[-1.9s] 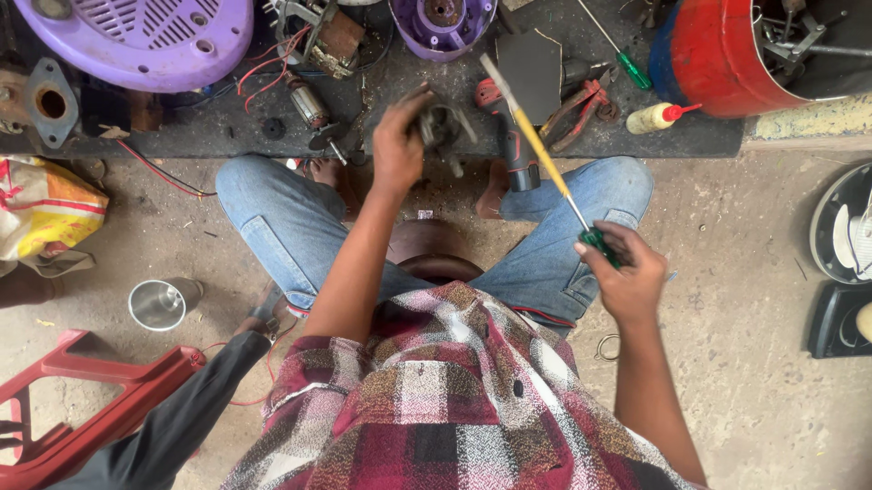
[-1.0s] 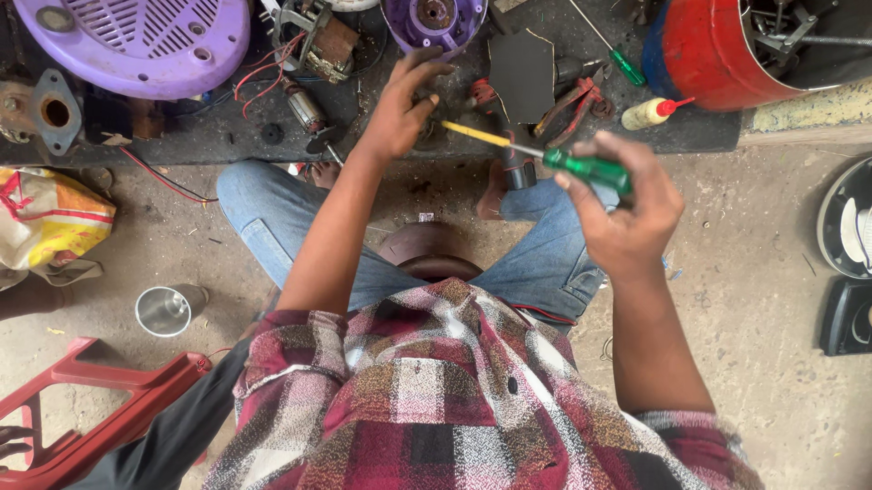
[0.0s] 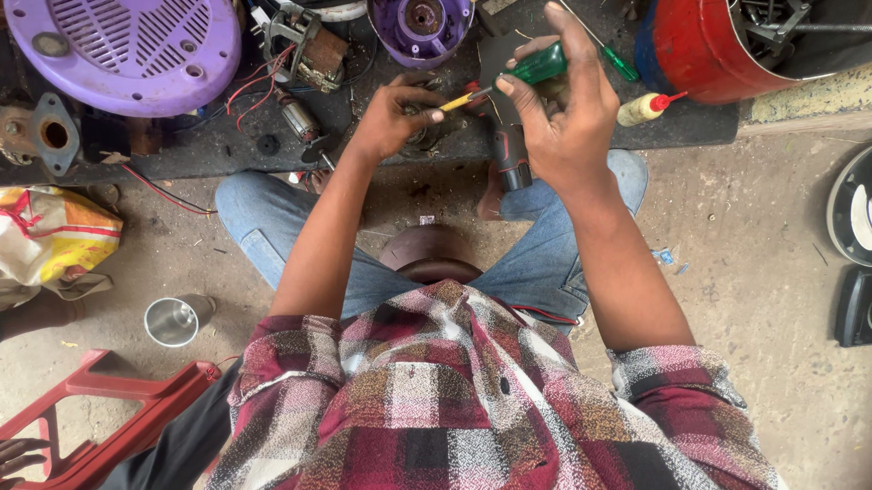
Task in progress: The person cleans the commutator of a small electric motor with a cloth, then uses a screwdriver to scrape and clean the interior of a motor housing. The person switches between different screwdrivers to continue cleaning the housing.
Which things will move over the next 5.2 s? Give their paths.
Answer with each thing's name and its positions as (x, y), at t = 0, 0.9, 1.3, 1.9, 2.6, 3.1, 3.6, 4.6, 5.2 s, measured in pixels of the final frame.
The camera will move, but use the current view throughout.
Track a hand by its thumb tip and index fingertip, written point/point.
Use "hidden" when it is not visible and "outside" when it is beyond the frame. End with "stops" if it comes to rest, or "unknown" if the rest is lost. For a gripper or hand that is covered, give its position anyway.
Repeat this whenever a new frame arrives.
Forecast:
green-handled screwdriver with yellow-sleeved shaft: (485, 90) (485, 81) (488, 80) (489, 80) (500, 87) (484, 86) (490, 92) (492, 92) (501, 104)
red-handled pliers: (566, 104) (566, 104) (566, 104) (566, 104) (566, 104) (573, 93) (654, 70) hidden (859, 153)
right hand: (502, 78)/(553, 18) (498, 63)/outside (504, 62)/outside (492, 64)/outside (582, 118)/(618, 77) (530, 104)/(582, 78) (612, 122)/(641, 81) (779, 119)/(830, 105) (761, 165)/(807, 131)

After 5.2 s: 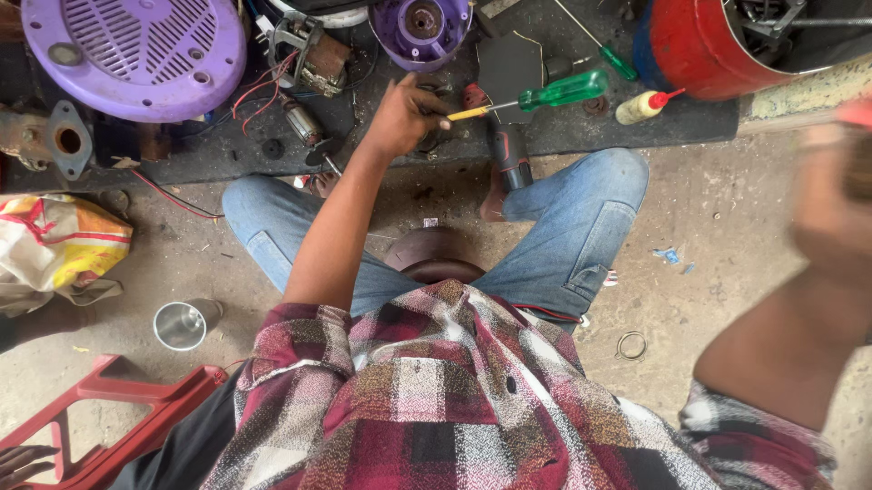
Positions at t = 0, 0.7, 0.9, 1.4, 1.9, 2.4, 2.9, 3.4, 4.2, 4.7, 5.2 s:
green-handled screwdriver with yellow-sleeved shaft: (501, 106) (462, 72) (474, 66) (459, 21) (340, 96) (359, 88) (229, 144) (286, 117) (309, 120) (508, 185) (524, 160)
round metal motor housing: (429, 133) (421, 131) (425, 129) (433, 124) (427, 187) (460, 238) (430, 133) (427, 120) (422, 114) stops
red-handled pliers: (856, 143) (644, 144) (617, 157) (561, 135) (565, 117) stops
left hand: (455, 126)/(455, 109) (440, 112)/(437, 87) (443, 108)/(441, 83) (438, 72)/(432, 63) (368, 150)/(379, 150) (386, 162)/(393, 160) (299, 201)/(307, 197) (333, 183)/(341, 183) (343, 189)/(349, 185) (438, 171)/(437, 161) (452, 141)/(401, 71)
right hand: (760, 159)/(804, 123) (627, 184)/(654, 169) (605, 200)/(630, 178) (530, 161)/(545, 127) (493, 203)/(514, 127) (481, 258)/(478, 214) (452, 114)/(430, 123) (441, 156)/(452, 115) (426, 139)/(436, 125) (547, 209)/(551, 180) (590, 217)/(574, 176)

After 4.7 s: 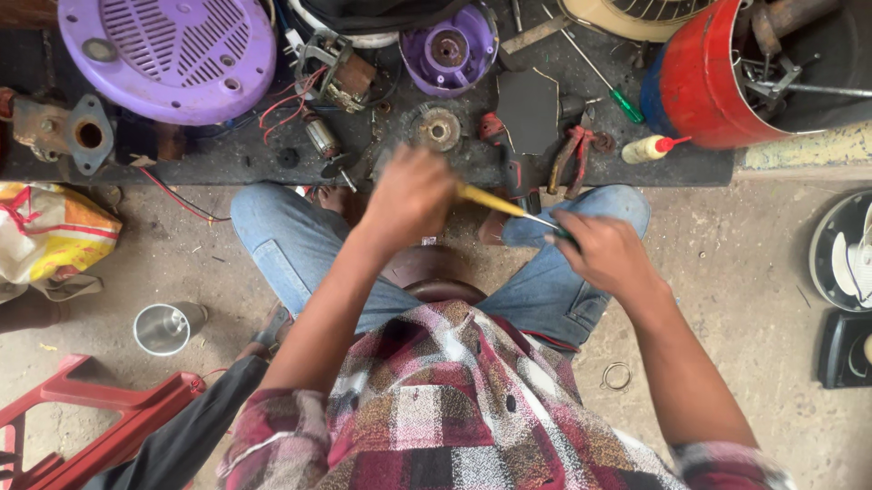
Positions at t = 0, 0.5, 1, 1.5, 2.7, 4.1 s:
green-handled screwdriver with yellow-sleeved shaft: (515, 211) (532, 188) (540, 187) (517, 198) (505, 233) (502, 212)
left hand: (448, 192)/(448, 182) (460, 163)/(416, 92) (461, 163)/(417, 91) (457, 165)/(416, 93) (446, 182)/(399, 118) (453, 181)/(401, 115)
right hand: (549, 237)/(555, 209) (593, 248)/(579, 208) (594, 235)/(582, 195) (558, 251)/(552, 211) (543, 299)/(533, 266) (549, 269)/(529, 233)

